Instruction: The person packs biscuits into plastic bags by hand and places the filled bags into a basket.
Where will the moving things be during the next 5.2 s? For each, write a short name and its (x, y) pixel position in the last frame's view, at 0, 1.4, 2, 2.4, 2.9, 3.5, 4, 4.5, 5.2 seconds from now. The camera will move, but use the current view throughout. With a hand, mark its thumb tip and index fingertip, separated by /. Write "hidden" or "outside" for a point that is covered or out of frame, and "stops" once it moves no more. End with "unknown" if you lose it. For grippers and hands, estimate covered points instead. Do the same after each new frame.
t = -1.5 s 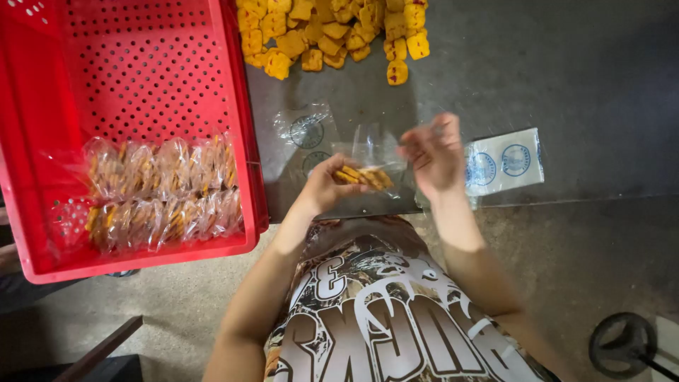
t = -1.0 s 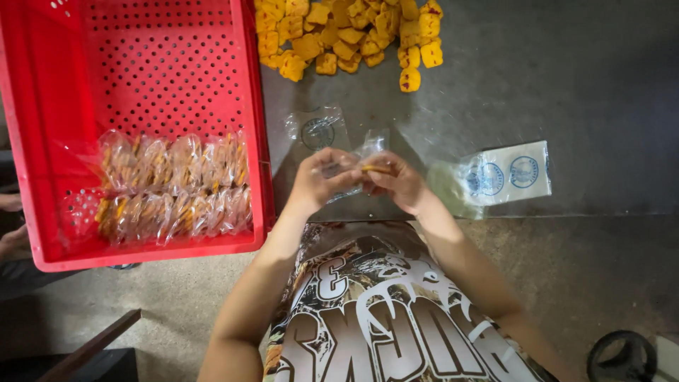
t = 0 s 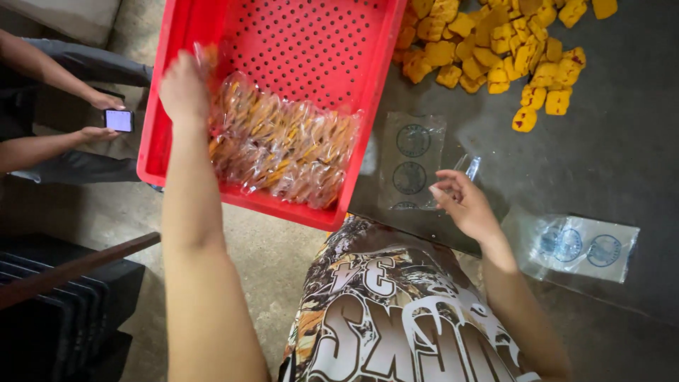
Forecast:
clear bag of biscuits: (207, 62) (197, 96) (189, 100) stops
clear plastic bag: (465, 170) (457, 169) (461, 170) (462, 168) (473, 164) (475, 206) (455, 219) (465, 174) (443, 120)
left hand: (201, 60)/(191, 69) (242, 84)/(221, 67) (453, 189)/(455, 159) (448, 181)/(440, 178) (450, 208)/(444, 192) (448, 220)/(446, 212) (460, 221)/(453, 213) (454, 197)/(467, 199) (404, 144)/(415, 123)
right hand: (435, 193)/(437, 176) (471, 195)/(477, 192) (458, 188)/(465, 195) (475, 193)/(473, 204) (499, 169)/(490, 170) (472, 210)/(478, 208) (444, 213)/(451, 210) (472, 176)/(486, 179) (526, 98)/(550, 93)

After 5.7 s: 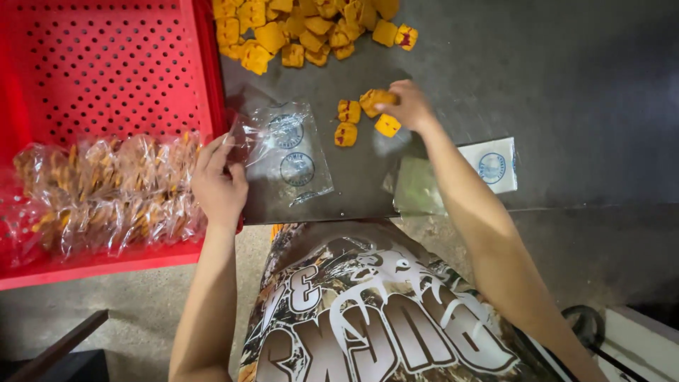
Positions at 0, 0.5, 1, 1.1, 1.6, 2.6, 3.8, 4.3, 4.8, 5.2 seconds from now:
clear plastic bag: (255, 138) (242, 151) (247, 164) (286, 198) (282, 208) (259, 221) (125, 156) stops
clear plastic bag: hidden hidden hidden hidden hidden hidden (393, 175) (329, 180) (305, 200) (294, 180)
handful of yellow biscuits: (378, 102) (378, 123) (329, 166) (307, 187) (292, 200) (268, 223) (132, 148) stops
left hand: (230, 164)/(231, 139) (229, 166)/(229, 142) (272, 194)/(280, 167) (300, 190)/(303, 163) (306, 194)/(302, 155) (299, 210)/(288, 174) (140, 128)/(86, 89) (314, 191)/(310, 179) (306, 197)/(301, 191) (273, 189)/(278, 187)
right hand: (376, 106)/(387, 94) (380, 134)/(388, 113) (339, 169)/(352, 144) (317, 186)/(337, 158) (315, 194)/(326, 165) (309, 187)/(324, 183) (392, 185)/(400, 186) (329, 191)/(337, 193) (294, 192)/(295, 183) (308, 166)/(321, 167)

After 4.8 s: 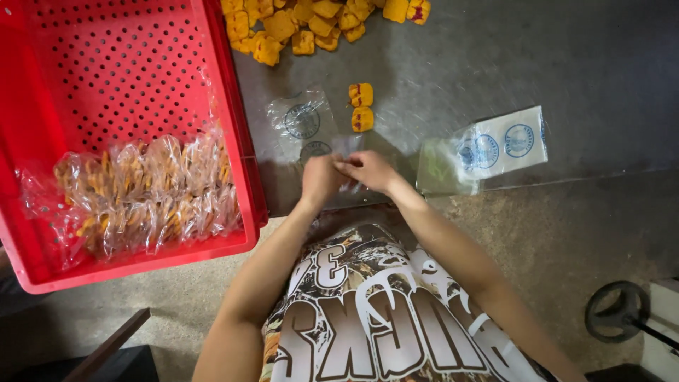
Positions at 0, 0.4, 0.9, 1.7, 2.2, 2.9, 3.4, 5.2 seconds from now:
clear plastic bag: (350, 175) (341, 154) (313, 111) (301, 110) (306, 106) (327, 102) (378, 131) (227, 100)
handful of yellow biscuits: (362, 107) (362, 107) (371, 102) (394, 86) (449, 17) (411, 56) (380, 143) (230, 102)
left hand: (351, 172)/(345, 167) (324, 162)/(329, 158) (288, 129)/(292, 103) (262, 135)/(258, 106) (266, 135)/(259, 109) (300, 140)/(305, 106) (371, 153)/(368, 113) (215, 120)/(218, 118)
right hand: (339, 167)/(338, 159) (351, 141)/(364, 140) (369, 100)/(381, 75) (388, 100)/(392, 88) (439, 29)/(449, 8) (401, 70)/(407, 48) (372, 152)/(384, 128) (402, 146)/(413, 135)

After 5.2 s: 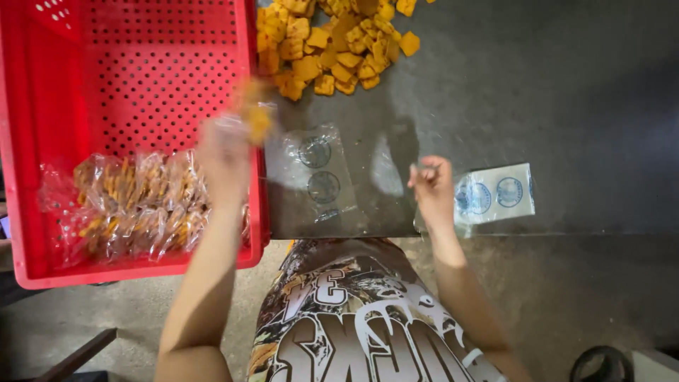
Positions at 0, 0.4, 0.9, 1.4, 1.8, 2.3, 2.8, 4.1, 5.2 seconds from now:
clear plastic bag: (253, 115) (225, 119) (225, 122) (217, 71) stops
clear plastic bag: hidden (412, 197) (376, 192) (397, 159) (397, 163) (380, 179) (361, 149) outside outside
handful of yellow biscuits: (256, 117) (229, 121) (224, 98) (219, 74) stops
pile of yellow biscuits: (329, 40) (329, 40) (329, 40) (329, 40) (329, 40) (329, 40) (329, 40) outside outside
left hand: (239, 132)/(241, 130) (233, 128)/(216, 101) (244, 124)/(224, 97) (362, 161)/(359, 161) (367, 172)/(366, 170) (367, 176)/(361, 184) (358, 166)/(353, 163) outside outside
right hand: (409, 172)/(420, 163) (406, 190)/(414, 181) (381, 194)/(396, 193) (419, 165)/(428, 166) (418, 171)/(431, 169) (393, 189)/(406, 178) (362, 159)/(363, 163) outside outside

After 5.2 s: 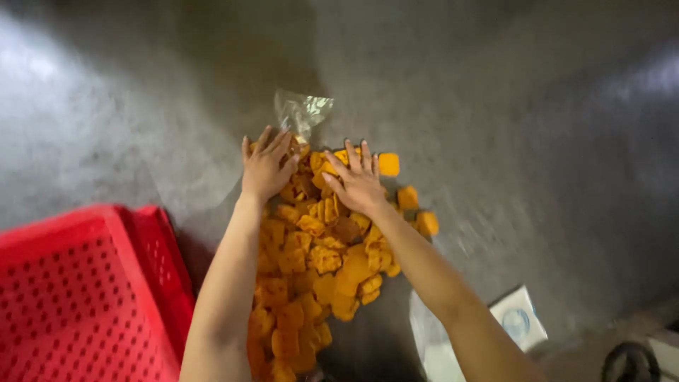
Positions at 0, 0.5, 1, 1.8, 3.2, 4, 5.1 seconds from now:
clear plastic bag: (301, 115) (284, 190) outside outside outside outside outside
handful of yellow biscuits: hidden hidden hidden (436, 262) (412, 310) outside outside
pile of yellow biscuits: (324, 233) (313, 268) (308, 278) stops
left hand: (297, 159)/(290, 133) (284, 229)/(278, 210) outside outside outside outside/(326, 379) outside/(318, 370)
right hand: (326, 178)/(327, 153) (364, 180)/(364, 156) (423, 239)/(420, 233) (439, 274)/(424, 239) (407, 315)/(412, 298) outside/(350, 381) outside

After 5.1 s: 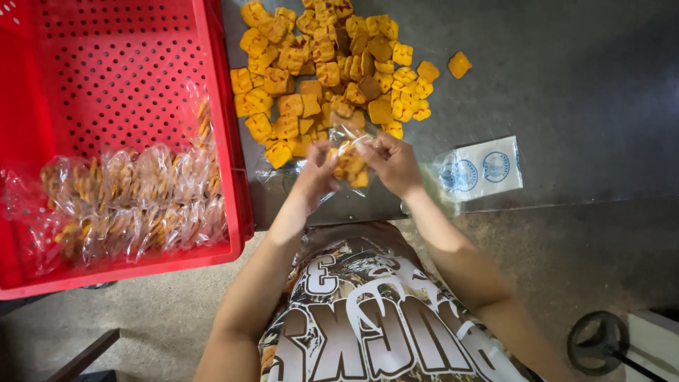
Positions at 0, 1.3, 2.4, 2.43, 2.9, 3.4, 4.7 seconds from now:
clear plastic bag: (348, 157) (346, 150) (209, 108) (209, 106) (191, 111) (213, 107) (213, 107)
clear plastic bag: hidden hidden hidden hidden (416, 176) (392, 155) (364, 175)
handful of yellow biscuits: (349, 164) (341, 152) hidden hidden (192, 117) (215, 112) (215, 112)
left hand: (337, 154)/(331, 143) (346, 162)/(328, 128) (218, 115)/(213, 99) (217, 114)/(212, 102) (204, 121)/(172, 105) (324, 164)/(310, 136) (349, 176)/(352, 176)
right hand: (363, 148)/(378, 159) (374, 146)/(363, 140) (394, 208)/(398, 204) (395, 209)/(400, 205) (414, 173)/(421, 176) (395, 164)/(402, 172) (372, 175)/(385, 174)

